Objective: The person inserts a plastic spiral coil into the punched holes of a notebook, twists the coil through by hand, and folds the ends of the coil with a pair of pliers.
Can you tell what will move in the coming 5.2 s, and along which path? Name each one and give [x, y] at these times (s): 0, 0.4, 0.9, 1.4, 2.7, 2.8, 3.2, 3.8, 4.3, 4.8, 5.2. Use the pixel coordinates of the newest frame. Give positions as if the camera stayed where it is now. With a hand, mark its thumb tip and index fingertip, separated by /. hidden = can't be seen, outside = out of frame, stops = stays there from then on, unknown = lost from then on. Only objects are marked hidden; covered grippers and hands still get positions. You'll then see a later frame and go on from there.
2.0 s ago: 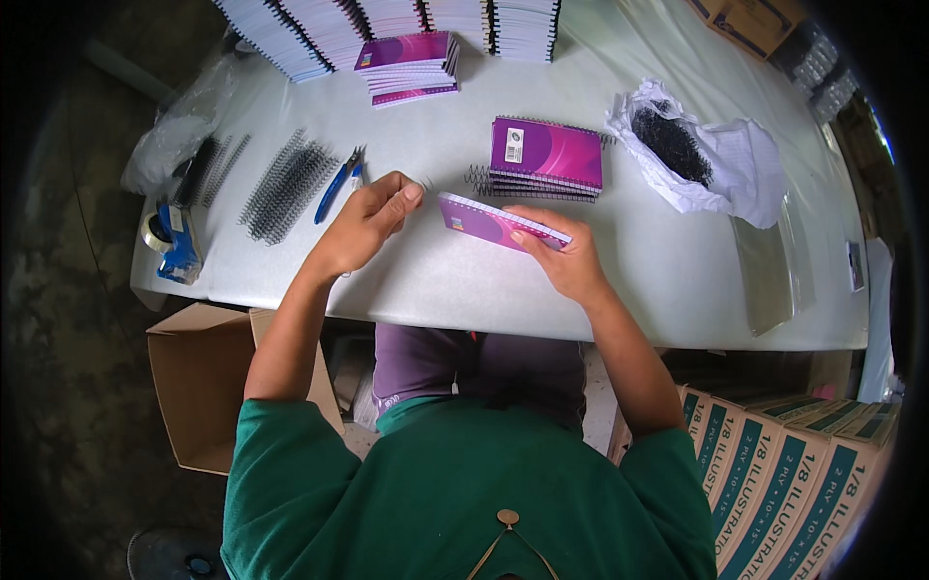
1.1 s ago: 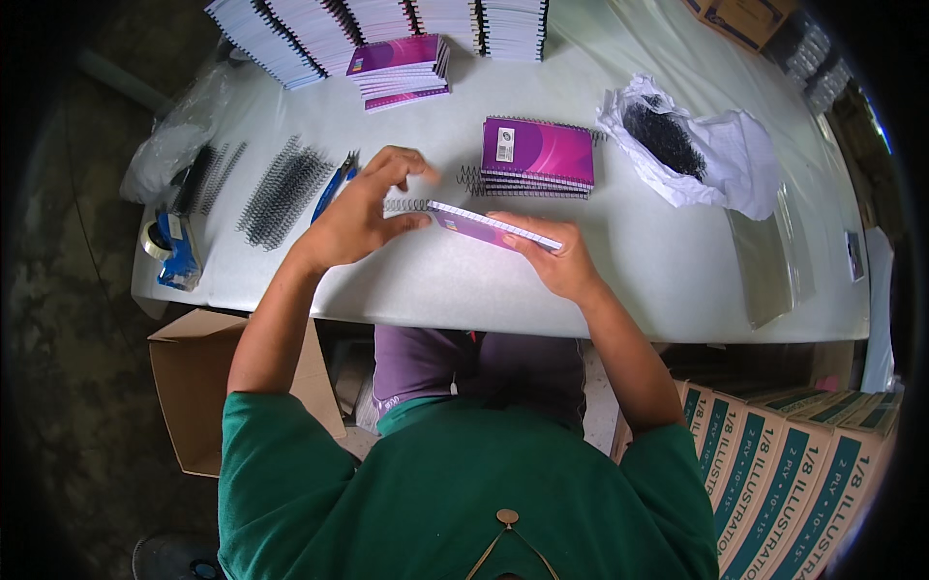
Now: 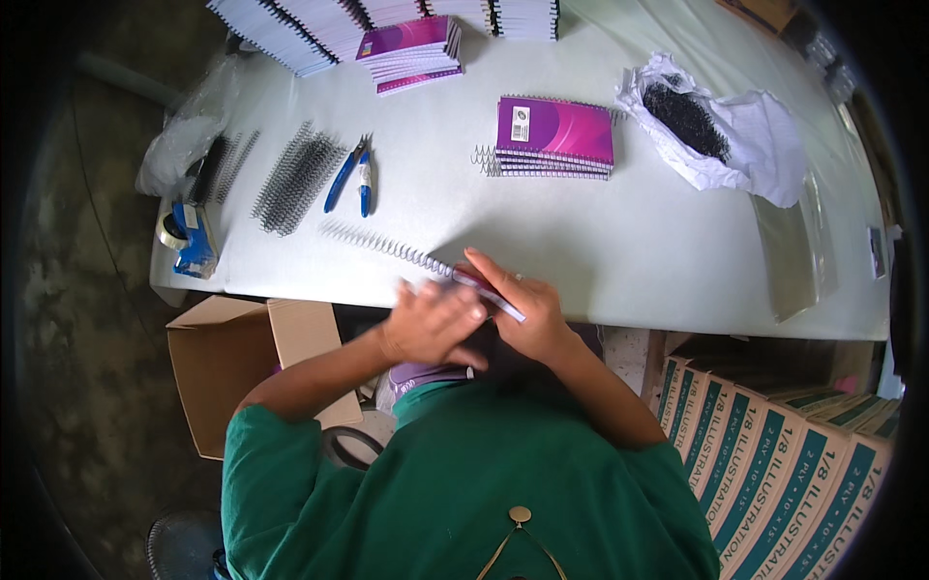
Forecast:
purple notebook: [476, 287] [461, 289] [471, 269] [491, 273] [557, 124] stops
purple notebook: [404, 38] [404, 38] [404, 38] [404, 38] [404, 38] [404, 38] [410, 33] [464, 208] [472, 197] stops
black spiral coil: [395, 249] [398, 253] [437, 247] [441, 253] [566, 98] stops
black spiral coil: hidden hidden hidden hidden hidden hidden hidden [299, 167] [362, 210] [366, 213] [361, 198]
left hand: [478, 346]/[454, 269] [483, 329]/[467, 288] [501, 349]/[508, 287] [500, 277]/[509, 250] [525, 116]/[498, 110] [508, 113]/[485, 116] [405, 59]/[403, 31] [329, 161]/[307, 153] [395, 191]/[396, 172] [393, 178]/[391, 207] [400, 199]/[407, 165]
right hand: [486, 295]/[467, 256] [474, 293]/[468, 237] [480, 281]/[514, 202] [477, 271]/[504, 196] [621, 115]/[609, 121] [619, 116]/[609, 122] [633, 119]/[639, 110] [487, 206]/[470, 184] [489, 200]/[479, 172] [486, 200]/[472, 176] [486, 207]/[469, 167]

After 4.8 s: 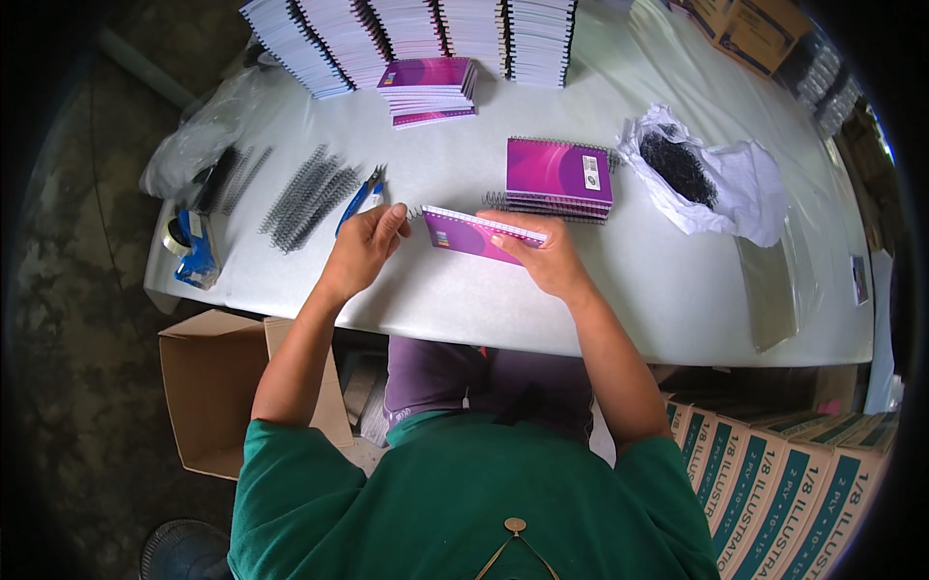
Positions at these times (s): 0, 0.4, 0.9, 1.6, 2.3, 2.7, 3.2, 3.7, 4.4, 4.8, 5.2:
purple notebook: [479, 236] [480, 239] [463, 244] [463, 305] [455, 320] [468, 301] [483, 306] [560, 164] stops
purple notebook: [425, 72] [425, 72] [425, 72] [425, 72] [425, 72] [425, 72] [425, 72] [425, 72] [483, 166] [555, 257] [501, 281]
purple notebook: hidden hidden hidden hidden hidden hidden hidden hidden hidden [477, 295] [464, 266]
black spiral coil: [377, 244] [375, 229] [358, 222] [375, 268] [414, 287] [435, 283] [437, 291] [559, 191] [552, 193] stops
left hand: [406, 213]/[400, 239] [411, 233]/[420, 201] [442, 269]/[415, 192] [470, 376]/[428, 291] [487, 361]/[453, 283] [486, 327]/[499, 291] [488, 317]/[504, 290] [531, 201]/[532, 162] [450, 200]/[477, 172] [456, 326]/[483, 300] [487, 317]/[500, 295]
right hand: [492, 239]/[480, 216] [493, 246]/[479, 208] [482, 256]/[465, 227] [483, 311]/[458, 282] [460, 328]/[457, 274] [467, 312]/[492, 247] [477, 305]/[493, 247] [612, 205]/[607, 158] [576, 206]/[540, 191] [588, 265]/[569, 259] [547, 324]/[562, 276]

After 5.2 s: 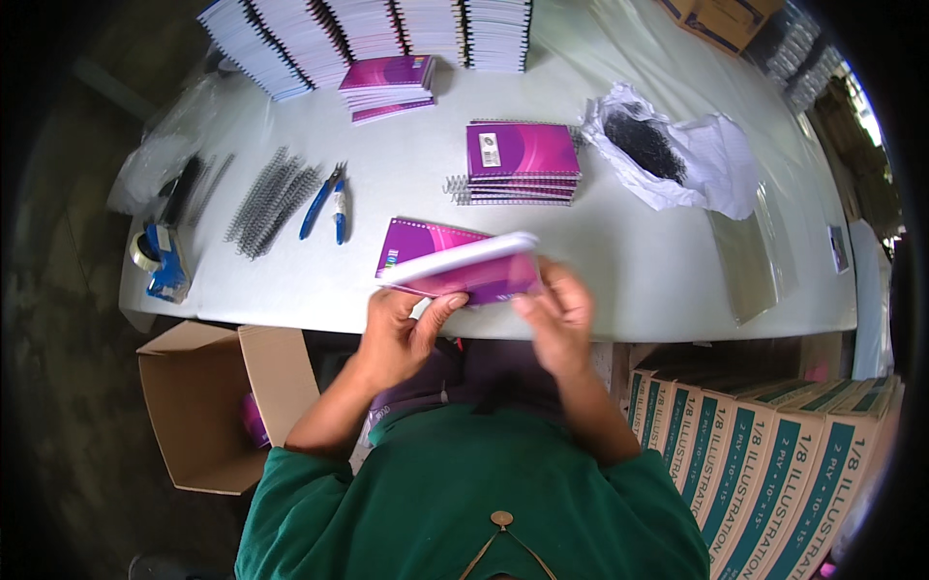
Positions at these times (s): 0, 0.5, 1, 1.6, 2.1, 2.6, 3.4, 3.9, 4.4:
purple notebook: [464, 270] [451, 241] [460, 240] [458, 245] [445, 289] [425, 332] [417, 333] [433, 303] [475, 132]
black spiral coil: hidden [268, 203] [353, 253] [353, 230] [366, 258] [335, 287] [368, 299] [389, 286] [520, 86]
left hand: [453, 307]/[465, 284] [294, 197]/[282, 187] [380, 225]/[377, 245] [389, 230]/[384, 209] [435, 345]/[409, 273] [427, 365]/[375, 291] [449, 373]/[414, 304] [442, 324]/[452, 295] [476, 173]/[445, 126]
right hand: [516, 310]/[527, 260] [483, 247]/[474, 226] [477, 253]/[465, 226] [477, 259]/[464, 232] [467, 301]/[446, 269] [437, 335]/[410, 309] [414, 336]/[412, 265] [425, 314]/[443, 237] [577, 165]/[580, 133]

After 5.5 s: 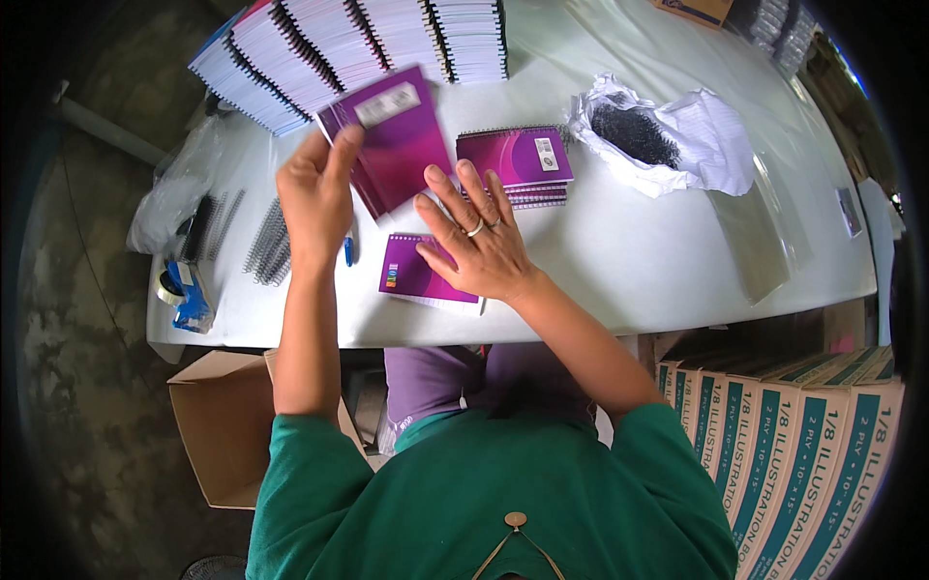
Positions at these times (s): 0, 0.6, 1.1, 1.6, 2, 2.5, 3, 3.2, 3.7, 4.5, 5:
purple notebook: [389, 141] [476, 247] [471, 244] [464, 251] [464, 252] [464, 254] [454, 293] [435, 318] [421, 346] [428, 328] [427, 322]
black spiral coil: hidden hidden [310, 234] [358, 280] [346, 271] [358, 243] [332, 275] [334, 278] [338, 319] [353, 302] [349, 292]
left hand: [352, 127]/[355, 137] [333, 229]/[315, 211] [330, 218]/[334, 222] [387, 220]/[384, 263] [394, 220]/[382, 262] [400, 246]/[394, 230] [432, 337]/[375, 263] [430, 366]/[361, 293] [420, 355]/[326, 293] [416, 327]/[356, 275] [435, 362]/[365, 301]
right hand: [428, 242]/[416, 196] [498, 261]/[487, 233] [482, 254]/[469, 227] [478, 264]/[465, 240] [480, 264]/[468, 241] [476, 266]/[465, 242] [470, 305]/[446, 276] [453, 329]/[429, 298] [438, 344]/[412, 323] [429, 334]/[409, 311] [428, 327]/[409, 305]

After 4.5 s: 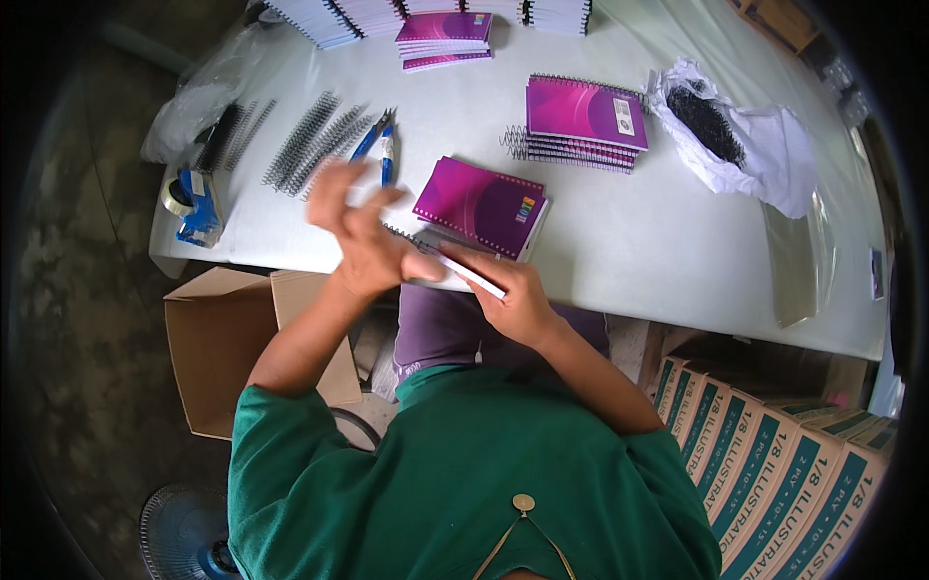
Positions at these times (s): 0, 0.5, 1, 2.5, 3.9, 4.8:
purple notebook: [462, 271] [464, 264] [460, 255] [466, 256] [522, 228] [587, 104]
black spiral coil: [389, 228] [382, 217] [374, 211] [434, 233] [520, 216] [578, 131]
left hand: [456, 268]/[399, 198] [463, 310]/[401, 229] [420, 245]/[431, 226] [501, 335]/[486, 253] [491, 219]/[494, 187] [525, 124]/[503, 103]
right hand: [463, 277]/[447, 248] [464, 270]/[448, 243] [464, 263]/[450, 237] [459, 282]/[455, 245] [538, 242]/[545, 216] [644, 134]/[660, 113]

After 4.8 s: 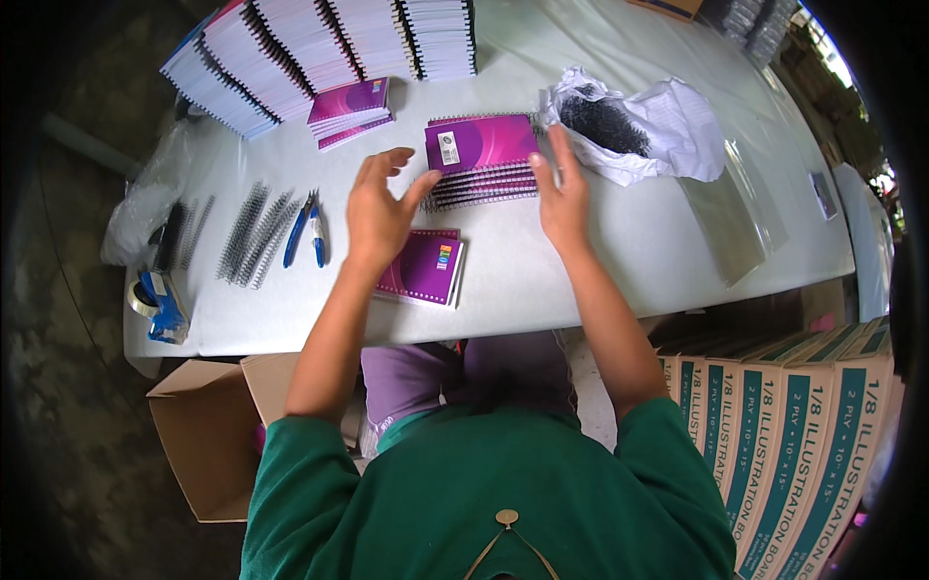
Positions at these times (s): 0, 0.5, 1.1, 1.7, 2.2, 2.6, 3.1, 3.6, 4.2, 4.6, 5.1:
purple notebook: [418, 267] [433, 307] [413, 301] [456, 280] [466, 268] [364, 233] [396, 252] [402, 255] [384, 250] [383, 247] [393, 247]
black spiral coil: hidden hidden hidden hidden hidden hidden hidden hidden [243, 231] [317, 282] [321, 257]
left hand: [427, 181]/[405, 165] [429, 338]/[426, 279] [387, 318]/[392, 278] [440, 343]/[432, 295] [461, 335]/[429, 276] [356, 246]/[340, 232] [383, 266]/[357, 241] [376, 282]/[368, 249] [262, 214]/[262, 216] [335, 233]/[340, 265] [353, 268]/[348, 222]
right hand: [536, 156]/[550, 131] [493, 336]/[476, 350] [455, 347]/[464, 282] [495, 291]/[515, 247] [471, 290]/[474, 266] [451, 232]/[450, 195] [420, 247]/[426, 216] [418, 270]/[411, 247] [423, 258]/[404, 233] stops

